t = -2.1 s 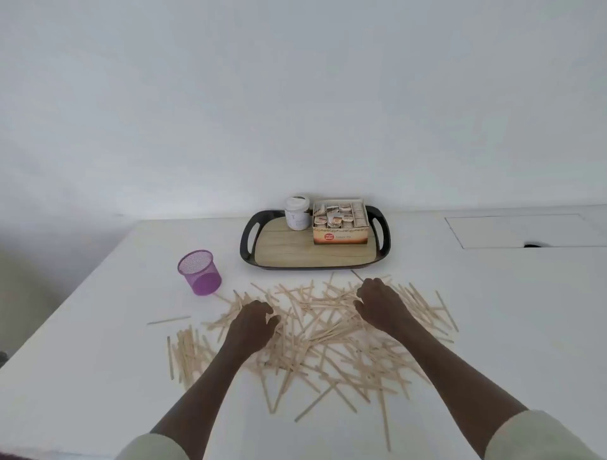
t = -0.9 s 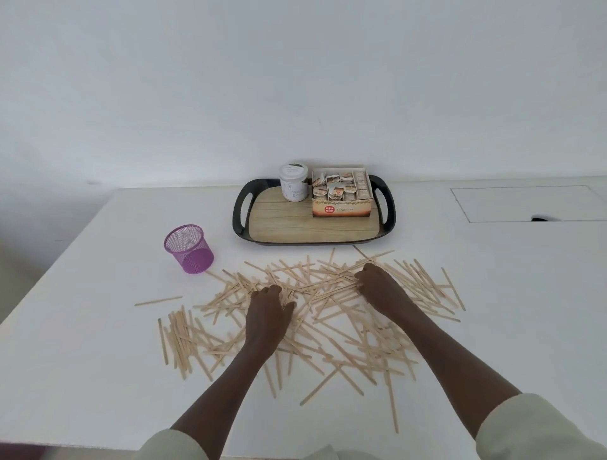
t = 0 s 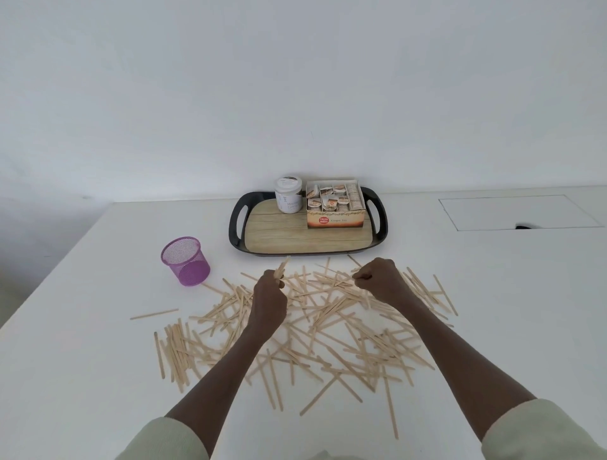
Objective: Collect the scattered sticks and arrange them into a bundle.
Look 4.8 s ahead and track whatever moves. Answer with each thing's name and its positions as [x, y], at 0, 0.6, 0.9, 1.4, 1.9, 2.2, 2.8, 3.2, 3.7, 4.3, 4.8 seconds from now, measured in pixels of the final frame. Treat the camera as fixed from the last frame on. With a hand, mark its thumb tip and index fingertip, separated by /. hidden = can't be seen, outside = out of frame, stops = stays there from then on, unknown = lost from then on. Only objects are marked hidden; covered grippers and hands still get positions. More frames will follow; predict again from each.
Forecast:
bundle of wooden sticks: [279, 275] [302, 270] [292, 272] [304, 280] [273, 261] [275, 252] [295, 245] [294, 237] [284, 242] [261, 261] [216, 263]
left hand: [266, 289]/[278, 282] [283, 247]/[308, 266] [288, 260]/[302, 265] [305, 264]/[319, 269] [253, 233]/[279, 248] [254, 227]/[280, 236] [315, 228]/[304, 234] [306, 214]/[308, 236] [305, 241]/[310, 251] [278, 256]/[272, 271] [235, 274]/[223, 276]
right hand: [363, 283]/[358, 282] [307, 270]/[304, 268] [301, 276]/[296, 287] [299, 257]/[301, 246] [309, 255]/[296, 277] [323, 257]/[304, 269] [318, 236]/[287, 240] [321, 238]/[294, 242] [303, 227]/[286, 236] [260, 259]/[255, 257] [228, 245]/[227, 246]

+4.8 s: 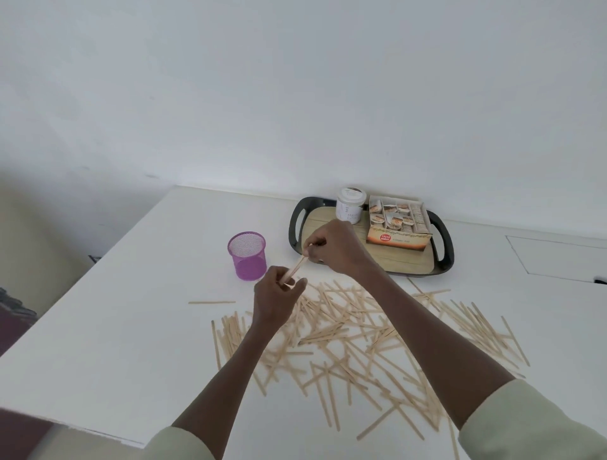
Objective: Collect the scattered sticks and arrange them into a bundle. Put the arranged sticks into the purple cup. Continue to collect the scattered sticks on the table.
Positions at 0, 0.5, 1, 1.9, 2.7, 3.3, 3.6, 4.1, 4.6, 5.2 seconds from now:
bundle of wooden sticks: [297, 267] [253, 239] [251, 251] [255, 266] stops
bundle of wooden sticks: hidden hidden hidden [260, 322] [274, 316] [315, 308] [326, 304] [316, 291] [342, 286] [353, 247]
left hand: [304, 279]/[291, 279] [201, 306]/[212, 295] [196, 310]/[200, 315] [261, 337]/[261, 342] [280, 321]/[288, 320] [308, 306]/[317, 303] [318, 288]/[335, 296] [303, 275]/[323, 285] [326, 246]/[346, 253] [379, 241]/[383, 254]
right hand: [308, 250]/[306, 251] [266, 231]/[260, 232] [259, 242]/[262, 235] [334, 341]/[348, 318] [356, 319]/[358, 325] [337, 312]/[338, 317] [334, 301]/[342, 316] [370, 290]/[367, 305] [372, 295]/[358, 298] [395, 267]/[363, 261]

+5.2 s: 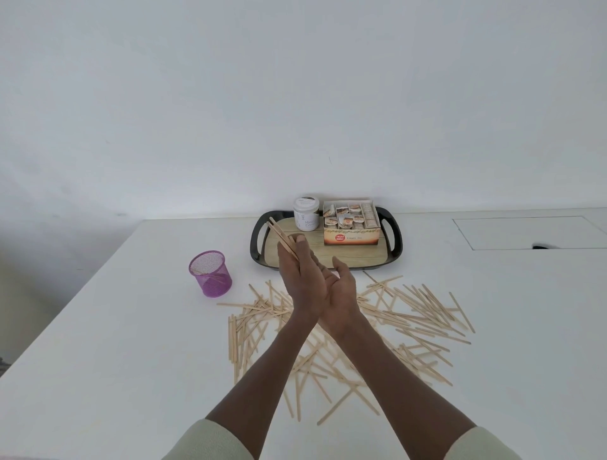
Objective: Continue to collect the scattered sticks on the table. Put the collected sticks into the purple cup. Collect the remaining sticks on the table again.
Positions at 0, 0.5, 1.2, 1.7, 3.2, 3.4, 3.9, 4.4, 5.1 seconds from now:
bundle of wooden sticks: [291, 248] [299, 255] [288, 270] [280, 278] [211, 265] [209, 270] stops
bundle of wooden sticks: hidden hidden hidden hidden hidden hidden hidden [256, 343] [266, 323]
left hand: [302, 237]/[308, 248] [314, 237]/[319, 264] [304, 271]/[298, 286] [282, 285]/[285, 290] [221, 315]/[218, 311] [220, 315]/[218, 312] [218, 324]/[216, 322] [267, 343]/[251, 339] [257, 331]/[264, 336]
right hand: [329, 260]/[301, 258] [336, 256]/[307, 260] [309, 244]/[303, 248] [276, 278]/[271, 278] [211, 254]/[215, 263] [208, 254]/[217, 264] [264, 268]/[268, 275] [273, 326]/[296, 314] [316, 306]/[312, 314]

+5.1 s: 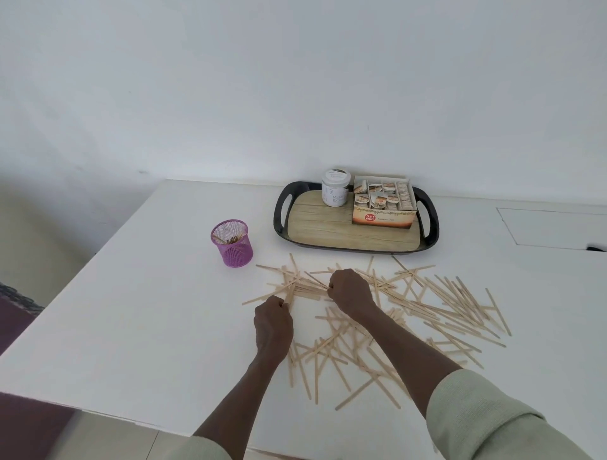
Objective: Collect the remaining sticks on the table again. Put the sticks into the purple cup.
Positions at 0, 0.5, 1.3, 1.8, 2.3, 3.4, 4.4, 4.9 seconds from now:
bundle of wooden sticks: [287, 301] [300, 296] [336, 296] [343, 303] [348, 303] [355, 273] [351, 268] [313, 273]
left hand: [278, 308]/[285, 314] [305, 307]/[309, 307] [328, 278]/[358, 278] [330, 295]/[333, 285] [317, 278]/[331, 287] [375, 260]/[372, 280] [373, 268]/[369, 286] [317, 278]/[315, 291]
right hand: [340, 289]/[337, 297] [337, 285]/[346, 289] [351, 290]/[344, 294] [349, 290]/[345, 297] [370, 281]/[356, 302] [380, 265]/[345, 268] [372, 251]/[342, 264] [306, 278]/[303, 269]

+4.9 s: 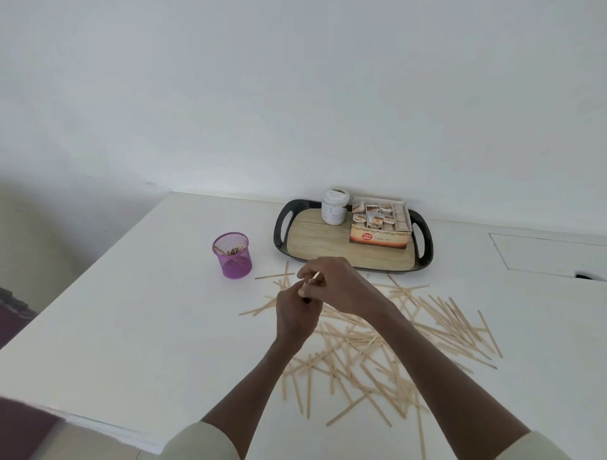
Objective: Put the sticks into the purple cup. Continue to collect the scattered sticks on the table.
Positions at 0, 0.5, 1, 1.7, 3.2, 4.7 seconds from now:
bundle of wooden sticks: [309, 285] [268, 269] [228, 229] [231, 247] hidden hidden
bundle of wooden sticks: hidden hidden hidden hidden [286, 308] [301, 319]
left hand: [313, 291]/[310, 303] [286, 293]/[274, 283] [278, 299]/[259, 286] [274, 299]/[259, 290] [255, 292]/[260, 292] [273, 324]/[270, 334]
right hand: [303, 290]/[300, 280] [280, 253]/[275, 252] [239, 218]/[235, 224] [273, 240]/[276, 250] [298, 320]/[296, 308] [332, 305]/[333, 316]

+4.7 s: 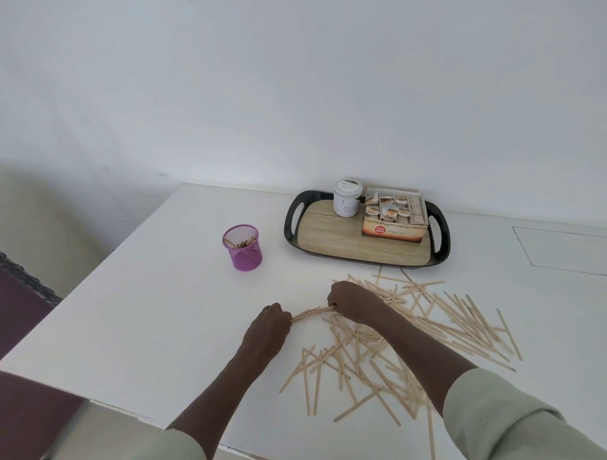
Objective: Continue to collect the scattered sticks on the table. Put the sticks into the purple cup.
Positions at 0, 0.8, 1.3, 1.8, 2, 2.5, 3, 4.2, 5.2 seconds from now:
bundle of wooden sticks: [311, 313] [319, 268] [322, 263] [320, 270] [328, 272] [346, 267] [349, 260] [316, 266] [259, 217]
left hand: [282, 318]/[279, 327] [297, 286]/[310, 288] [323, 260]/[345, 266] [316, 259]/[328, 269] [330, 245]/[333, 270] [356, 241]/[355, 274] [378, 247]/[365, 273] [317, 274]/[330, 280] [301, 303]/[290, 293]
right hand: [342, 301]/[343, 311] [334, 270]/[332, 269] [329, 269]/[326, 268] [354, 270]/[349, 279] [365, 280]/[346, 293] [376, 260]/[341, 262] [382, 252]/[346, 254] [316, 265]/[308, 265] [273, 205]/[268, 205]

